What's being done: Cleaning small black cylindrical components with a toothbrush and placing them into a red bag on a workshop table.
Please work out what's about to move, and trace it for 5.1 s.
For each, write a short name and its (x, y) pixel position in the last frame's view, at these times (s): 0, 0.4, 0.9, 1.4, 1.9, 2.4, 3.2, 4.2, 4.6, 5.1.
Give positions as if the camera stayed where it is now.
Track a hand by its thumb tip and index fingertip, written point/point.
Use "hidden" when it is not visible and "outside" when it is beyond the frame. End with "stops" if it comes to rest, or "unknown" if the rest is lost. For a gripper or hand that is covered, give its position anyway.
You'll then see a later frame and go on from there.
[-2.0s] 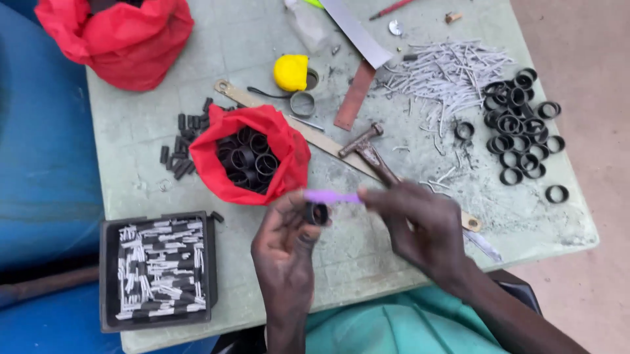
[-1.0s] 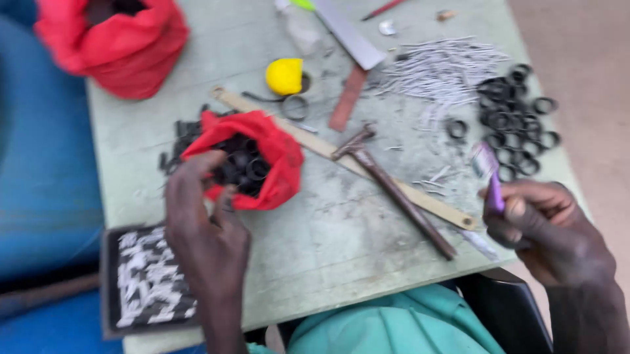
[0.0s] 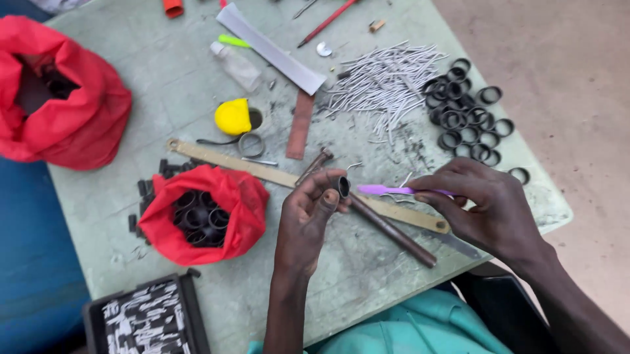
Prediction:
purple toothbrush: (402, 191) (357, 230) (349, 219) (376, 179) (347, 237) (369, 188) (348, 247) (315, 236) (337, 217) (327, 232)
black plastic ring: (343, 187) (315, 217) (312, 222) (298, 230) (299, 238) (303, 245) (293, 237) (300, 253) (284, 252) (290, 257)
left hand: (338, 191)/(345, 172) (318, 224)/(315, 202) (304, 233)/(311, 205) (301, 239)/(297, 214) (294, 257)/(304, 222) (291, 260)/(309, 224) (295, 251)/(297, 220) (286, 263)/(299, 229) (283, 268)/(282, 228) (283, 272)/(285, 221)
right hand: (420, 195)/(412, 184) (373, 233)/(356, 230) (366, 228)/(355, 221) (386, 195)/(382, 190) (373, 218)/(367, 223) (375, 200)/(371, 192) (367, 246)/(353, 256) (334, 242)/(326, 230) (357, 230)/(351, 214) (340, 245)/(334, 234)

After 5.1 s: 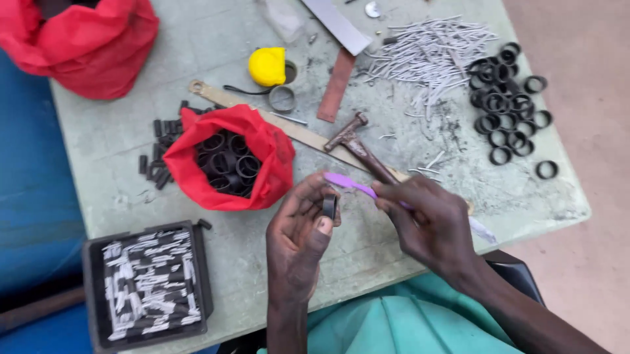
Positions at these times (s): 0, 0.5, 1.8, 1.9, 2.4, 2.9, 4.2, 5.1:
purple toothbrush: (366, 190) (391, 178) (368, 204) (354, 234) (362, 221) (394, 193) outside (388, 210)
black plastic ring: (330, 207) (317, 203) (324, 209) (313, 212) (300, 221) (293, 225) hidden hidden
black plastic ring: (489, 122) (489, 122) (489, 122) (489, 122) (489, 122) (489, 122) hidden (342, 192)
left hand: (324, 221)/(320, 174) (318, 215)/(319, 187) (323, 225)/(317, 194) (311, 231)/(307, 197) (300, 236)/(294, 205) (295, 242)/(286, 209) (462, 129)/(481, 121) (354, 209)/(344, 178)
right hand: (379, 205)/(374, 192) (403, 195)/(398, 183) (381, 210)/(379, 198) (377, 243)/(375, 249) (375, 228)/(369, 216) (392, 204)/(391, 202) outside (407, 214)/(390, 212)

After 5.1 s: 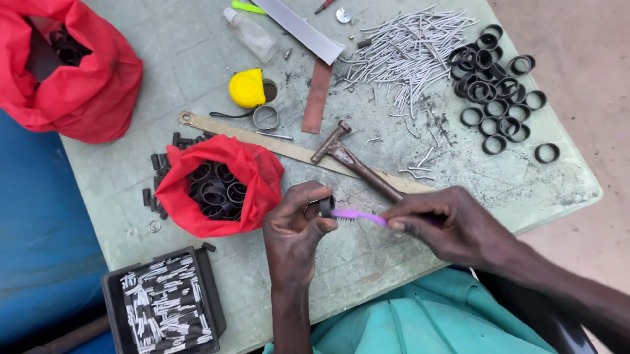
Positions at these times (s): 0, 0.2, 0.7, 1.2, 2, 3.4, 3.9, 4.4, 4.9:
purple toothbrush: (376, 218) (381, 199) (401, 201) (366, 221) (368, 198) (356, 236) (374, 233) (384, 222) (353, 228)
black plastic ring: (327, 206) (333, 206) (318, 215) (321, 218) (316, 231) (277, 253) (265, 256) (265, 258) (280, 264)
left hand: (337, 224)/(328, 193) (333, 222)/(330, 192) (329, 233)/(318, 203) (323, 232)/(326, 199) (326, 238)/(306, 188) (300, 254)/(285, 236) (292, 256)/(278, 235) (283, 246)/(283, 226) (302, 261)/(303, 214)
right hand: (395, 222)/(379, 221) (395, 205)/(383, 200) (412, 221)/(396, 228) (381, 222)/(375, 208) (386, 212)/(375, 203) (366, 242)/(359, 229) (380, 243)/(375, 236) (393, 233)/(390, 225) (374, 221)/(360, 222)

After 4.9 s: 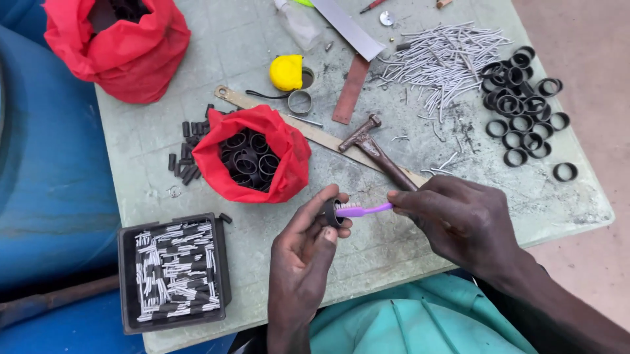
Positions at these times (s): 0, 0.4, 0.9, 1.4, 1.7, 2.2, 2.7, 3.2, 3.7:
purple toothbrush: (382, 207) (383, 202) (370, 241) (372, 206) (351, 231) (361, 209) (387, 197) (375, 232) (390, 255)
black plastic ring: (332, 212) (338, 213) (335, 217) (337, 225) (336, 237) (349, 233) (332, 232) (326, 234) (311, 222)
left hand: (334, 228)/(335, 189) (345, 226)/(337, 200) (336, 228)/(328, 203) (331, 237)/(337, 210) (328, 247)/(340, 217) (337, 246)/(350, 216) (329, 245)/(336, 212) (322, 249)/(324, 215) (320, 236)/(304, 213)
right hand: (402, 204)/(391, 201) (411, 204)/(388, 199) (388, 240)/(380, 229) (390, 215)/(386, 199) (370, 235)/(363, 222) (381, 226)/(380, 214) (399, 213)/(399, 210) (390, 236)/(388, 226) (403, 267)/(408, 281)

